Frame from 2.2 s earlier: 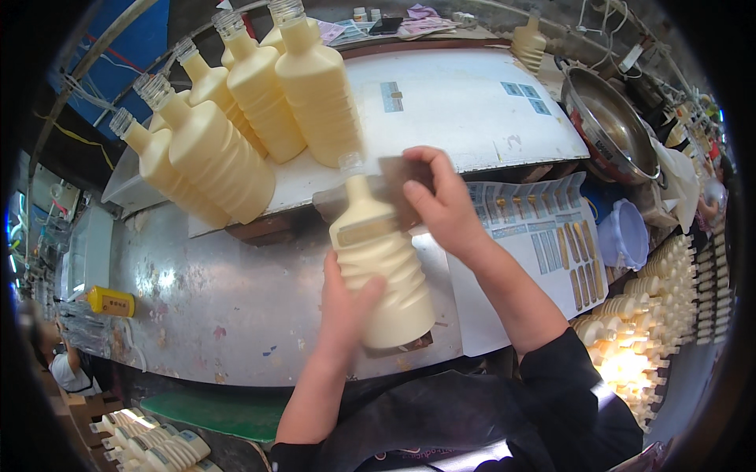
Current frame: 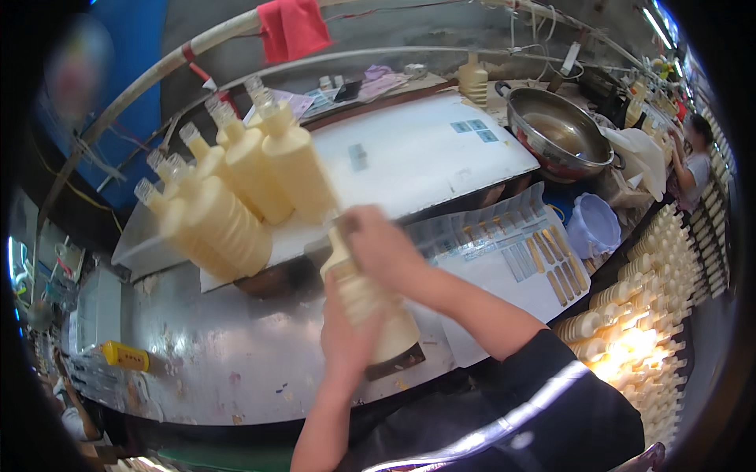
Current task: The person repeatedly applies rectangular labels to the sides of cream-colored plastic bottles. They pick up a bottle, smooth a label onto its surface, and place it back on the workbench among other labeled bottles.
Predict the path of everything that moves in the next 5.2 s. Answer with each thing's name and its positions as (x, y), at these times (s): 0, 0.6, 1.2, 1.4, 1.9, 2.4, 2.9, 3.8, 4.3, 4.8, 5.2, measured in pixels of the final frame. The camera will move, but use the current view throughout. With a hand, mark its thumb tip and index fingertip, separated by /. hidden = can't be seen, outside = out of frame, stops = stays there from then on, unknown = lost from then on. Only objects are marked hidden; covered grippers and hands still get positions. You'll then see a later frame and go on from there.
brown flat scraper: (345, 227) (403, 211) (436, 258) (420, 242) (450, 322) (445, 346) (441, 366) (437, 363) (442, 364) stops
wide blue label with gold square: (358, 157) (358, 157) (392, 189) (397, 184) (399, 284) (380, 341) stops
left hand: (379, 311)/(327, 273) (379, 327)/(331, 291) (382, 329)/(336, 294) (372, 326)/(329, 300) (373, 354)/(336, 326) (374, 338)/(339, 314) (362, 334)/(337, 312) (359, 335)/(338, 312) (353, 342)/(338, 318) (356, 340)/(339, 318) (363, 334)/(339, 315)
right hand: (349, 238)/(345, 222) (387, 179)/(388, 183) (412, 231)/(407, 210) (415, 224)/(406, 200) (415, 285)/(396, 281) (433, 332)/(409, 334) (402, 330)/(400, 318) (403, 321)/(397, 313) stops

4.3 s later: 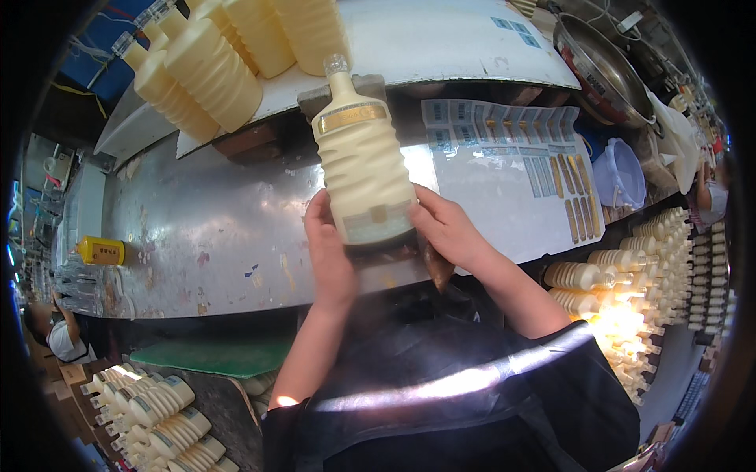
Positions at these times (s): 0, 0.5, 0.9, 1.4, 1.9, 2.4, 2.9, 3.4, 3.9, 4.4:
brown flat scraper: (438, 265) (432, 268) (433, 270) (435, 270) (401, 204) (431, 257) (425, 261) (425, 254) (436, 187) (419, 184)
left hand: (338, 219)/(325, 190) (343, 216)/(325, 190) (352, 210)/(326, 187) (352, 210)/(325, 188) (379, 227)/(324, 188) (340, 215)/(323, 188) (345, 216)/(326, 188) (338, 216)/(325, 186) (318, 222)/(315, 189) (339, 220)/(327, 192)
right hand: (407, 207)/(397, 188) (402, 206)/(395, 189) (402, 209)/(395, 189) (403, 213)/(395, 190) (411, 199)/(405, 178) (411, 198)/(402, 185) (400, 210)/(398, 185) (403, 201)/(397, 180) (438, 171)/(429, 163) (425, 185)/(432, 159)

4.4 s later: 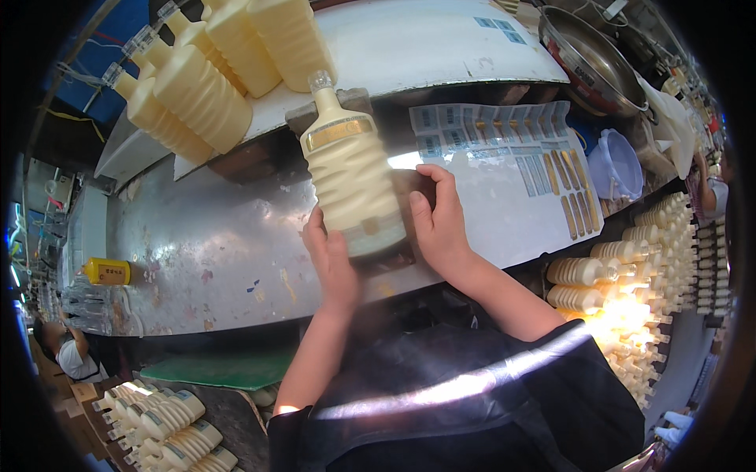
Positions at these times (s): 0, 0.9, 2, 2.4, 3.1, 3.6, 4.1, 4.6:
brown flat scraper: (409, 192) hidden (368, 198) (418, 182) (408, 205) (368, 238) (385, 214) hidden
wide blue label with gold square: (369, 228) (391, 221) (363, 238) (369, 226) (366, 227) (374, 227) (354, 233) (377, 226)
left hand: (333, 232)/(321, 205) (370, 240)/(335, 203) (384, 241)/(321, 198) (367, 232)/(320, 202) (347, 240)/(327, 205) (363, 247)/(324, 207) (360, 247)/(327, 214) (354, 246)/(310, 208)
right hand: (415, 194)/(421, 167) (389, 282)/(369, 269) (378, 209)/(378, 172) (417, 184)/(424, 156) (410, 206)/(416, 176) (390, 267)/(375, 256) (394, 215)/(394, 193) (394, 264)/(389, 241)

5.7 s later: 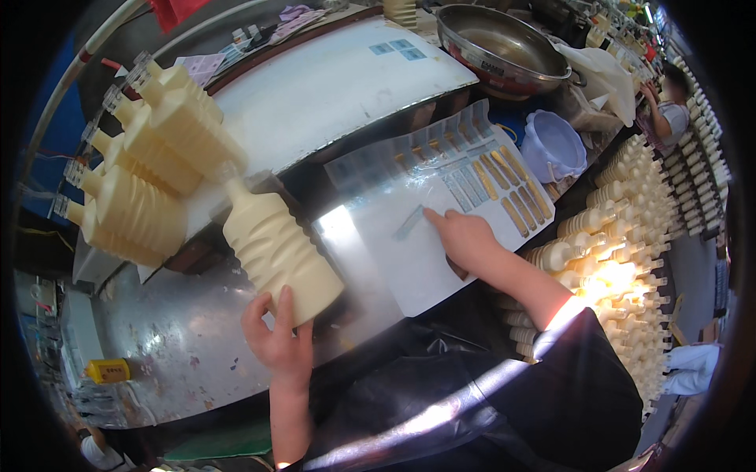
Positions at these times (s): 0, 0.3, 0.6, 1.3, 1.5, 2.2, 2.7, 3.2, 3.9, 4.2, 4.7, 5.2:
brown flat scraper: (458, 267) (461, 287) (444, 278) (384, 245) (310, 231) (328, 223) (338, 218) (324, 243) (328, 243) (332, 238) (335, 241) (349, 232)
narrow blue label strip: (410, 222) (420, 238) (427, 270) (323, 216) (253, 217) (262, 226) (269, 224) (267, 224) (265, 224) (269, 223) (270, 223) (276, 219)
left hand: (304, 315)/(286, 289) (305, 311)/(282, 285) (310, 307)/(271, 281) (287, 267)/(240, 245) (277, 261)/(230, 238) (242, 230)/(241, 223) (234, 230)/(240, 223) (239, 229)/(246, 221) (231, 234)/(244, 218) (224, 240)/(240, 223) (242, 229)/(244, 220) (254, 249)/(251, 233)
right hand: (448, 242)/(437, 217) (453, 267)/(445, 240) (448, 303)/(444, 276) (335, 221)/(329, 221) (277, 209)/(264, 211) (300, 204)/(269, 213) (307, 189)/(296, 184) (272, 210)/(287, 203) (277, 204)/(279, 204) (281, 198)/(282, 199) (284, 210)/(289, 201) (298, 197)/(295, 196)

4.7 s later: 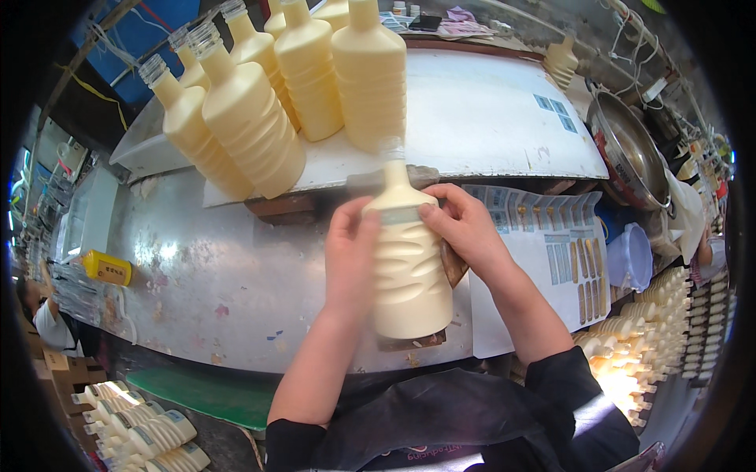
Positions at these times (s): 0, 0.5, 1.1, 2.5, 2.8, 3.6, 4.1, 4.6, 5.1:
brown flat scraper: (455, 264) (475, 262) (466, 274) (456, 266) (454, 287) (461, 284) (448, 267) (460, 258) (458, 282)
left hand: (373, 210)/(372, 200) (375, 236)/(367, 214) (404, 256)/(375, 216) (388, 245)/(345, 207) (403, 265)/(348, 214) (411, 271)/(351, 215) (370, 207)/(369, 201) (364, 210)/(361, 201) (379, 238)/(350, 208)
right hand: (421, 211)/(422, 202) (446, 208)/(431, 200) (436, 226)/(429, 201) (431, 211)/(421, 202) (433, 229)/(421, 201) (437, 223)/(431, 205) (417, 205)/(425, 203) (430, 194)/(421, 197) (446, 220)/(430, 200)

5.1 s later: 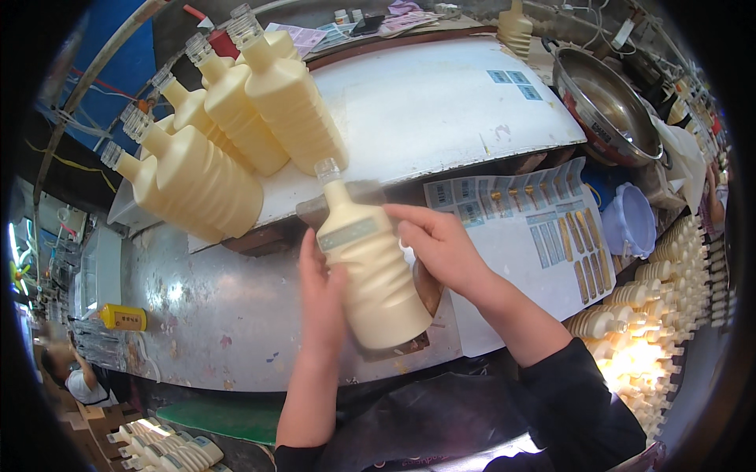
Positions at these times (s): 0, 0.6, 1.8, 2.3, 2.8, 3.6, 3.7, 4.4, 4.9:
brown flat scraper: (426, 287) (433, 290) (435, 266) (436, 274) (427, 271) (440, 290) (440, 291) (434, 272) (416, 272)
narrow blue label strip: (348, 234) (358, 228) (368, 228) (367, 227) (367, 229) (368, 227) (369, 227) (357, 233) (354, 234)
left hand: (339, 257)/(314, 231) (374, 272)/(327, 238) (319, 241)/(328, 227) (318, 246)/(324, 229) (334, 235)/(329, 224) (375, 276)/(340, 243) (374, 277)/(339, 242) (335, 258)/(315, 226) (322, 239)/(321, 227)
right hand: (401, 228)/(385, 209) (405, 239)/(389, 213) (395, 212)/(393, 207) (396, 221)/(396, 208) (384, 223)/(392, 211) (397, 247)/(389, 225) (399, 247)/(391, 225) (396, 219)/(396, 205) (376, 212)/(377, 209)

